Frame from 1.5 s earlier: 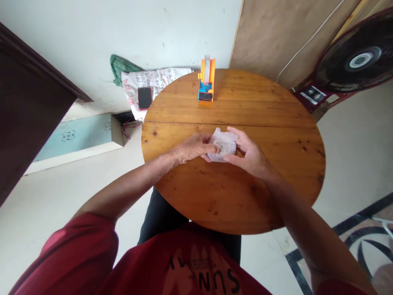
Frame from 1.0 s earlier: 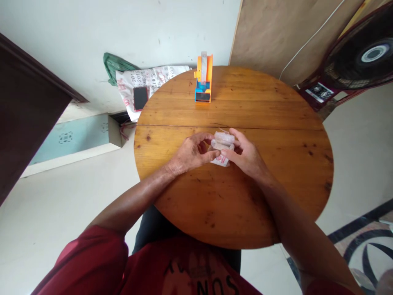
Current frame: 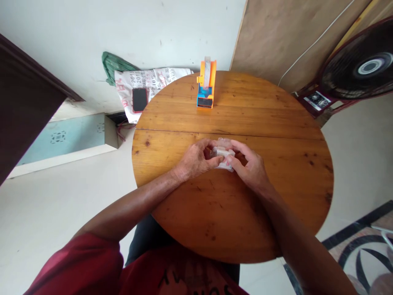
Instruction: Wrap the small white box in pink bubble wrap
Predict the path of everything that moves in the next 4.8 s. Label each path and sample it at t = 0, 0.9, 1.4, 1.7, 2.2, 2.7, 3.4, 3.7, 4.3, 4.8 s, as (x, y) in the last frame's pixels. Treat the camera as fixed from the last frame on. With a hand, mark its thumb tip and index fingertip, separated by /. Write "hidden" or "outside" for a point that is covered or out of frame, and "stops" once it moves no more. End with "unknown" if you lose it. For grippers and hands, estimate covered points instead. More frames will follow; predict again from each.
small white box with red logo: (223, 158) (223, 160) (223, 162) (222, 162) (219, 162) (219, 161) (222, 160) (222, 162) (222, 163) (221, 168)
pink bubble wrap sheet: (223, 156) (222, 159) (222, 161) (222, 161) (219, 161) (219, 161) (220, 161) (220, 162) (221, 164) (219, 169)
left hand: (224, 159)/(217, 152) (222, 159)/(218, 152) (222, 160)/(219, 149) (223, 159)/(224, 143) (222, 156)/(223, 151) (217, 156)/(221, 149) (217, 155)/(220, 149) (218, 155)/(219, 147) (221, 158)/(222, 150) (220, 163)/(221, 157)
right hand: (228, 158)/(228, 142) (227, 139)/(224, 141) (229, 143)/(226, 150) (228, 147)/(226, 156) (225, 155)/(219, 159) (227, 160)/(220, 157) (224, 165)/(230, 140) (223, 168)/(230, 140) (222, 168)/(228, 142) (220, 171)/(224, 147)

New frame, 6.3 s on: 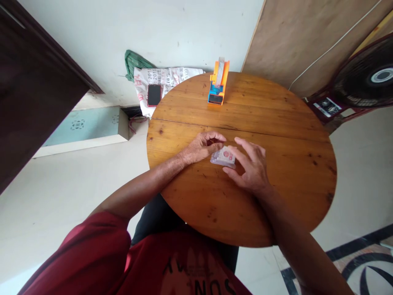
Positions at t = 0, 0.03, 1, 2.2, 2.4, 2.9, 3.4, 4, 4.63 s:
small white box with red logo: (225, 156) (225, 156) (225, 156) (225, 156) (225, 156) (223, 162) (222, 162) (222, 162) (218, 162)
pink bubble wrap sheet: (223, 157) (223, 157) (223, 157) (223, 157) (223, 157) (221, 162) (219, 163) (219, 162) (216, 162)
left hand: (227, 146)/(225, 142) (226, 145)/(224, 141) (217, 136)/(217, 135) (225, 150)/(225, 147) (223, 147)/(224, 144) (225, 152)/(220, 151) (221, 149)/(219, 149) (212, 143)/(218, 141) (216, 147)/(219, 148)
right hand: (225, 167)/(228, 147) (227, 166)/(232, 144) (236, 159)/(237, 140) (221, 167)/(226, 146) (221, 170)/(228, 147) (222, 166)/(226, 153) (227, 166)/(227, 152) (231, 161)/(228, 156) (225, 157)/(224, 157)

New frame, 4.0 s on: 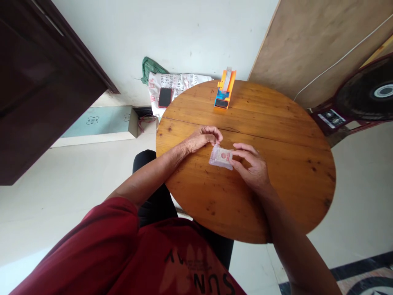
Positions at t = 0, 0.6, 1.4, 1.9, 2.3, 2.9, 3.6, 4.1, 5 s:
small white box with red logo: (223, 157) (220, 157) (220, 157) (221, 158) (226, 159) (232, 162) (224, 166) (227, 160) (233, 156)
pink bubble wrap sheet: (221, 157) (218, 157) (218, 158) (219, 158) (226, 158) (237, 154) (235, 158) (234, 154) (240, 148)
left hand: (215, 142)/(221, 141) (219, 146)/(222, 147) (219, 146)/(223, 147) (220, 147)/(223, 147) (227, 165)/(234, 143) (226, 175)/(240, 134) (234, 156)/(239, 150) (241, 151)/(239, 150) (242, 132)/(231, 143)
right hand: (232, 159)/(230, 155) (227, 156)/(226, 156) (227, 157)/(227, 154) (231, 152)/(227, 154) (239, 150)/(235, 152) (263, 142)/(257, 144) (268, 129)/(262, 130) (259, 123)/(255, 126) (257, 133)/(259, 141)

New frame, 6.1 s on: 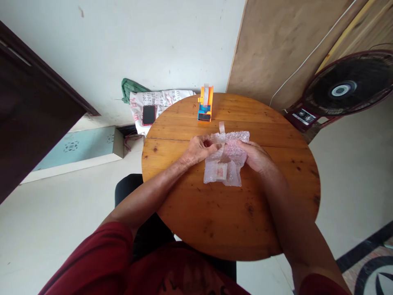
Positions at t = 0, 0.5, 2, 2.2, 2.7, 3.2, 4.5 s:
pink bubble wrap sheet: (226, 159) (226, 158) (225, 158) (226, 159) (221, 168) (221, 169) (217, 170)
left hand: (221, 148)/(212, 150) (212, 142)/(209, 145) (210, 163)/(218, 150) (209, 182)/(219, 170) (216, 195)/(220, 193) (218, 191)/(213, 194) (223, 193)/(212, 157)
right hand: (233, 141)/(229, 146) (235, 139)/(229, 145) (236, 157)/(237, 167) (237, 158)/(240, 170) (234, 161)/(229, 164) (236, 159)/(232, 162) (225, 174)/(230, 170)

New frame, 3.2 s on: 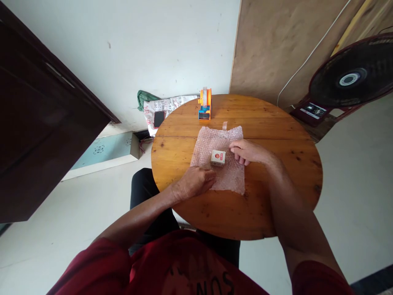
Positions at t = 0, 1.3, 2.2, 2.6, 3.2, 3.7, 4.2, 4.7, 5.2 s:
small white box with red logo: (218, 157) (220, 157) (240, 155) (270, 162) (274, 163) stops
left hand: (214, 178)/(211, 181) (221, 182)/(210, 149) (232, 185)/(232, 166) (236, 190)/(236, 168) (234, 187)/(236, 169) (220, 175)/(220, 156) (214, 176)/(214, 160) (218, 183)/(221, 168) (227, 186)/(228, 163)
right hand: (233, 151)/(230, 154) (222, 163)/(226, 160) (240, 161)/(240, 157) (269, 167)/(269, 161) (218, 156)/(214, 150) (232, 154)/(231, 145) (231, 154)/(231, 145) (232, 154)/(231, 145) (232, 154)/(234, 145)

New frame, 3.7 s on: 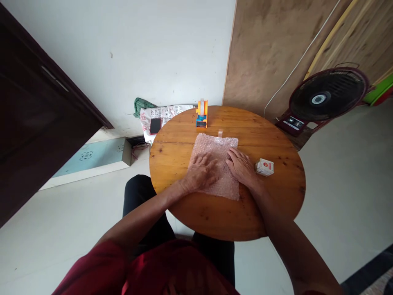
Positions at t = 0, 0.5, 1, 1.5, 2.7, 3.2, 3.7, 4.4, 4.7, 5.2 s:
small white box with red logo: (265, 167) (265, 167) (265, 167) (265, 167) (197, 175) (222, 156) (224, 160) (219, 163) stops
left hand: (217, 179)/(217, 161) (212, 180)/(211, 165) (215, 188)/(217, 173) (225, 189)/(224, 168) (227, 180)/(226, 164) (225, 191)/(225, 168) (210, 180)/(212, 166) (210, 182)/(210, 158) (211, 182)/(212, 161) (210, 182)/(212, 163)
right hand: (228, 160)/(227, 152) (227, 160)/(226, 152) (227, 160)/(226, 151) (228, 160)/(229, 151) (193, 181)/(193, 169) (220, 155)/(220, 154) (220, 161)/(223, 156) (220, 169)/(218, 155) (222, 167)/(222, 154) (221, 166)/(223, 154)

